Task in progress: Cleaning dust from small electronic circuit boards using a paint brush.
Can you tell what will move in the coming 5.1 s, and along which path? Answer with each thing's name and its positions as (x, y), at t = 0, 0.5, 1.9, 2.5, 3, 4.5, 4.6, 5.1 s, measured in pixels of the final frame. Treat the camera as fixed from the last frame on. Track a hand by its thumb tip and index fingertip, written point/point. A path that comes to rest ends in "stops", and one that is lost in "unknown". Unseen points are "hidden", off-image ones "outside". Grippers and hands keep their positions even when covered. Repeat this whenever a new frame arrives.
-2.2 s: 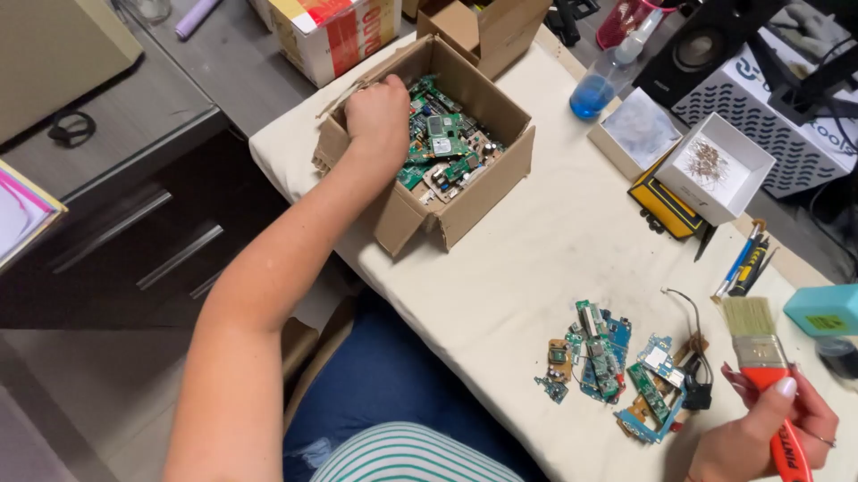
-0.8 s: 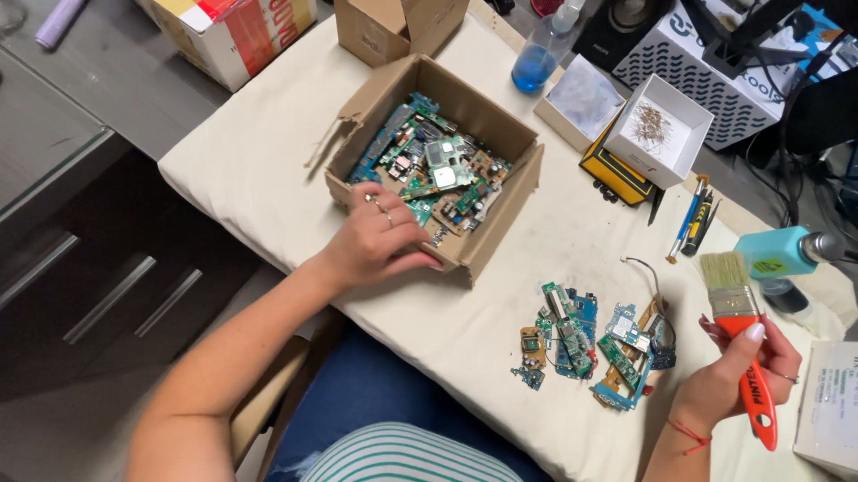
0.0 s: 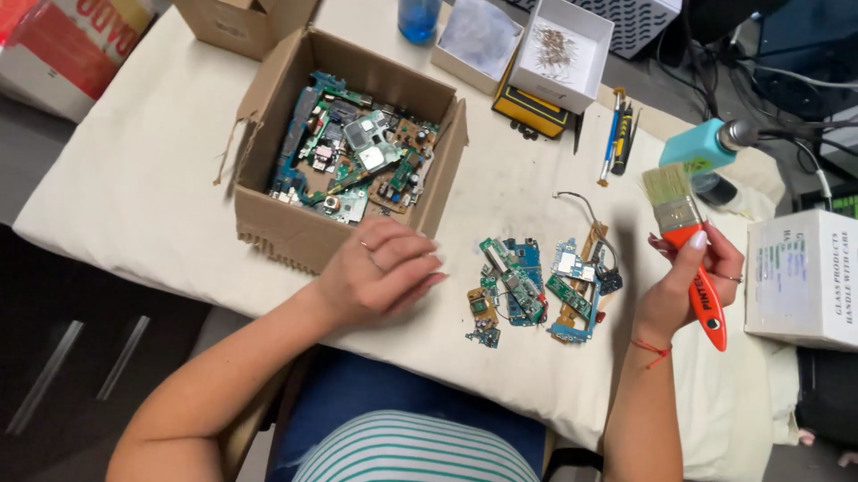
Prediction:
red-handled paint brush: (686, 250) (703, 256) (641, 267) stops
small black brush: hidden (740, 323) (685, 246) (718, 246) (589, 277) (591, 276) (591, 283) (588, 270)
blue L-shaped circuit board: (574, 281) (581, 286) (575, 241) (566, 223) (571, 215) (569, 228) (573, 225) (559, 231)
left hand: (441, 275)/(434, 260) (557, 280)/(567, 262) (568, 263)/(558, 222) (563, 254)/(561, 216) (565, 254)/(579, 196) (559, 262)/(576, 212) (565, 259)/(587, 205) (546, 257)/(564, 211)
right hand: (702, 238)/(704, 229) (717, 245)/(718, 234) (678, 265)/(694, 267) (708, 272)/(706, 271) (594, 315)/(597, 287) (590, 318)/(594, 286) (588, 325)/(593, 293) (585, 310)/(588, 276)

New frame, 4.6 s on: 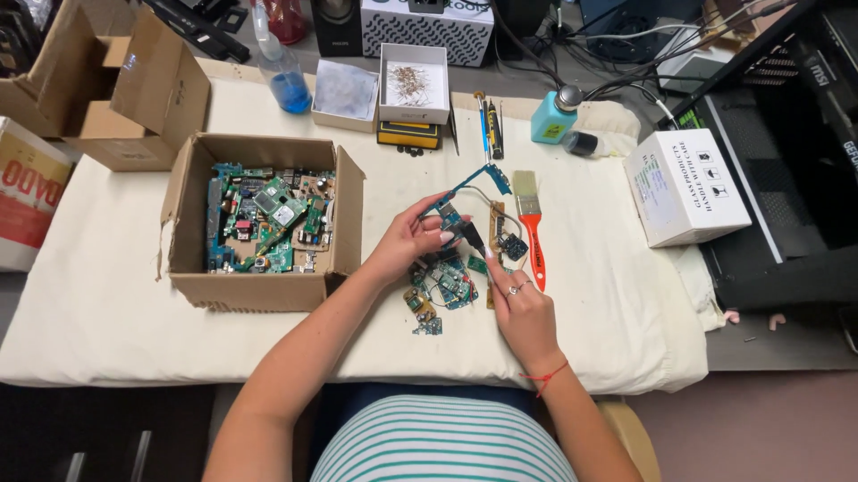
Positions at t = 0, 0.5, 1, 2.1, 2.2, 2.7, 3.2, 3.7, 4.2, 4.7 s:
small black brush: (481, 249) (474, 241) (470, 239) (465, 239) (471, 228) (471, 227) (459, 240) (468, 203) (452, 228) (459, 246)
blue L-shaped circuit board: (453, 210) (454, 219) (464, 227) (440, 207) (443, 212) (440, 211) (436, 204) stops
left hand: (453, 238)/(455, 192) (448, 242)/(450, 202) (460, 256)/(465, 213) (440, 209)/(446, 186) (440, 211)/(445, 188) (436, 207)/(440, 190) (424, 206)/(429, 191) (420, 206)/(423, 192) (420, 201)/(424, 185) (426, 203)/(431, 189)
right hand: (495, 283)/(486, 256) (488, 272)/(477, 245) (486, 272)/(476, 244) (483, 272)/(472, 245) (485, 261)/(476, 234) (485, 259)/(477, 234) (480, 268)/(464, 242) (496, 216)/(480, 205) (483, 246)/(464, 231) (487, 265)/(467, 249)

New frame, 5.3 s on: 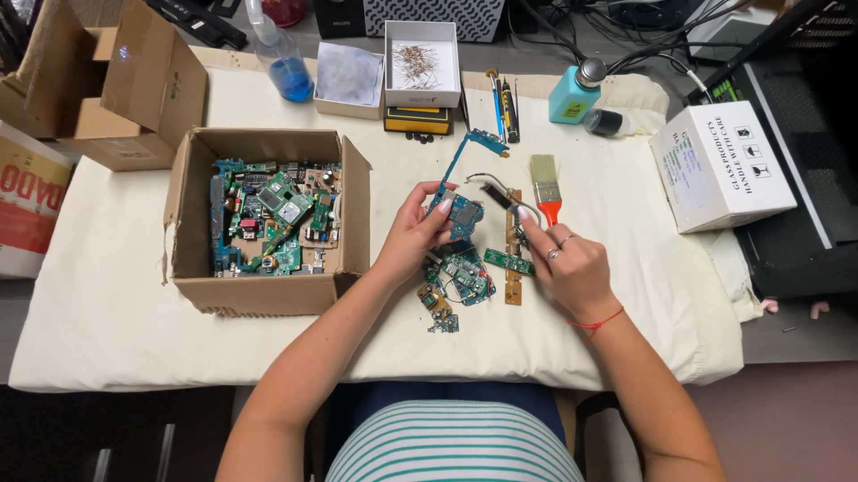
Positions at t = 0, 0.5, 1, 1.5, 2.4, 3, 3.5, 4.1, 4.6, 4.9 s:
small black brush: (509, 206) (483, 236) (497, 228) (479, 214) (454, 242) (505, 191) (537, 184) (531, 183) (547, 200) (524, 214)
blue L-shaped circuit board: (459, 204) (460, 195) (464, 203) (473, 211) (470, 211) (471, 212) (471, 212) (472, 217) (441, 193) (440, 201)
left hand: (445, 203)/(452, 187) (467, 235)/(457, 174) (472, 238)/(467, 184) (474, 242)/(481, 208) (478, 237)/(479, 198) (471, 240)/(475, 193) (471, 240)/(476, 190) (474, 249)/(485, 196) (453, 214)/(455, 178) (434, 191)/(451, 188)
right hand: (536, 239)/(522, 215) (506, 268)/(490, 245) (514, 259)/(504, 235) (497, 245)/(488, 222) (472, 274)/(462, 253) (519, 225)/(517, 205) (547, 216)/(545, 195) (538, 214)/(538, 193) (555, 227)/(559, 206) (532, 238)/(535, 218)

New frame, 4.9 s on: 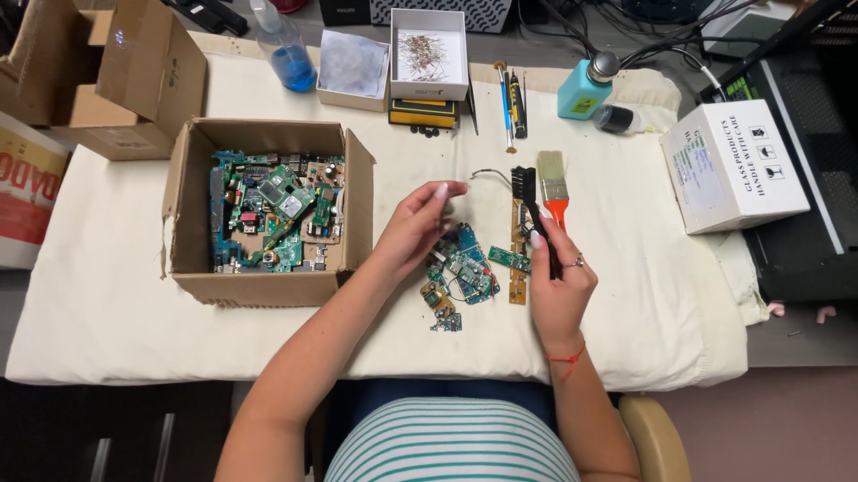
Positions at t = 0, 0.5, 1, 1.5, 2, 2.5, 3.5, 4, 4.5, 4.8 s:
small black brush: (534, 213) (504, 236) (502, 222) (497, 222) (486, 230) (512, 208) (502, 222) (509, 216) (493, 245) (492, 235)
blue L-shaped circuit board: (446, 198) (463, 190) (475, 201) (474, 199) (477, 193) (473, 198) (488, 207) (486, 205) stops
left hand: (441, 188)/(459, 184) (454, 202)/(452, 178) (460, 202)/(473, 184) (449, 206)/(461, 188) (453, 196)/(465, 172) (453, 197)/(465, 179) (461, 206)/(478, 190) (460, 206)/(475, 189) (456, 203)/(471, 188) (455, 200)/(468, 184)
right hand: (541, 238)/(545, 218) (512, 260)/(511, 252) (512, 240)/(497, 243) (504, 241)/(504, 252) (499, 244)/(494, 259) (531, 225)/(531, 213) (504, 223)/(529, 224) (520, 218)/(545, 223) (496, 245)/(521, 246) (498, 238)/(522, 241)

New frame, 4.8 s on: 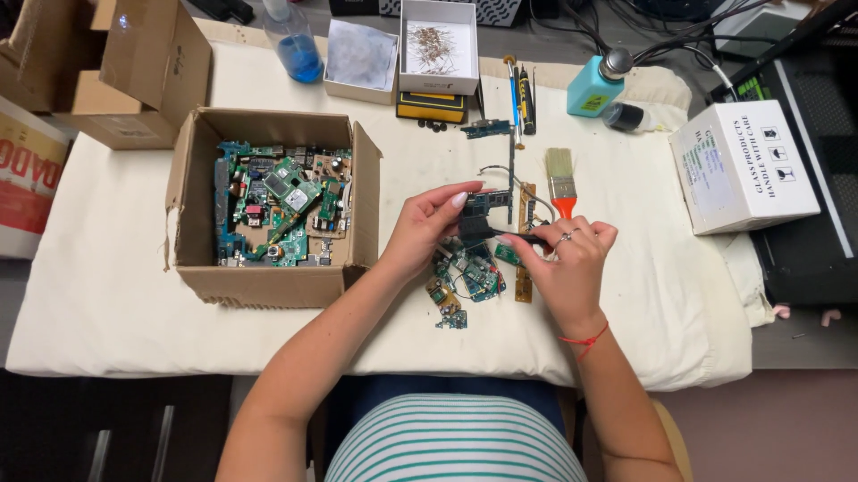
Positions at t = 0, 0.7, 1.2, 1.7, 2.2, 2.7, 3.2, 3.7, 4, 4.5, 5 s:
small black brush: (500, 232) (501, 231) (519, 240) (528, 218) (554, 191) (545, 186) (548, 187) (548, 189) (546, 188) (552, 187) (540, 188)
blue L-shaped circuit board: (489, 198) (488, 200) (468, 201) (473, 212) (471, 216) (484, 226) (481, 227) (481, 224) (480, 225) (472, 214) (470, 214)
left hand: (464, 195)/(477, 180) (464, 193)/(477, 180) (447, 185)/(459, 178) (482, 222)/(483, 197) (481, 222)/(488, 194) (489, 232)/(504, 210) (487, 231)/(503, 213) (486, 229)/(499, 212) (486, 231)/(500, 213) (477, 216)/(488, 198) (478, 219)/(485, 179)
right hand: (506, 235)/(530, 239) (506, 234)/(529, 239) (527, 245)/(544, 251) (537, 224)/(557, 232) (568, 196)/(582, 219) (555, 189)/(566, 214) (562, 190)/(571, 213) (561, 195)/(570, 217) (556, 192)/(565, 215) (563, 195)/(564, 221) (554, 201)/(555, 231)

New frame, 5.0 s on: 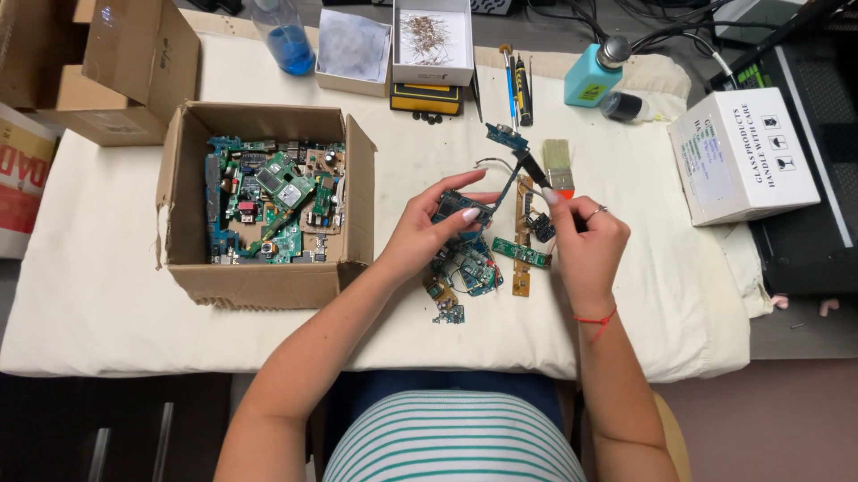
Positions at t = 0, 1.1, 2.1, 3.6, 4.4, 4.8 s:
small black brush: (539, 178) (493, 233) (493, 216) (461, 227) (528, 251) (552, 243)
blue L-shaped circuit board: (468, 206) (462, 190) (457, 192) (461, 191) (418, 171) (238, 171)
left hand: (476, 211)/(482, 170) (437, 174)/(458, 155) (434, 176)/(467, 158) (434, 176)/(468, 158) (413, 173)/(422, 135) (247, 185)/(251, 156)
right hand: (553, 192)/(554, 222) (505, 248)/(510, 271) (502, 223)/(502, 248) (468, 237)/(479, 257) (533, 257)/(538, 269) (557, 251)/(552, 268)

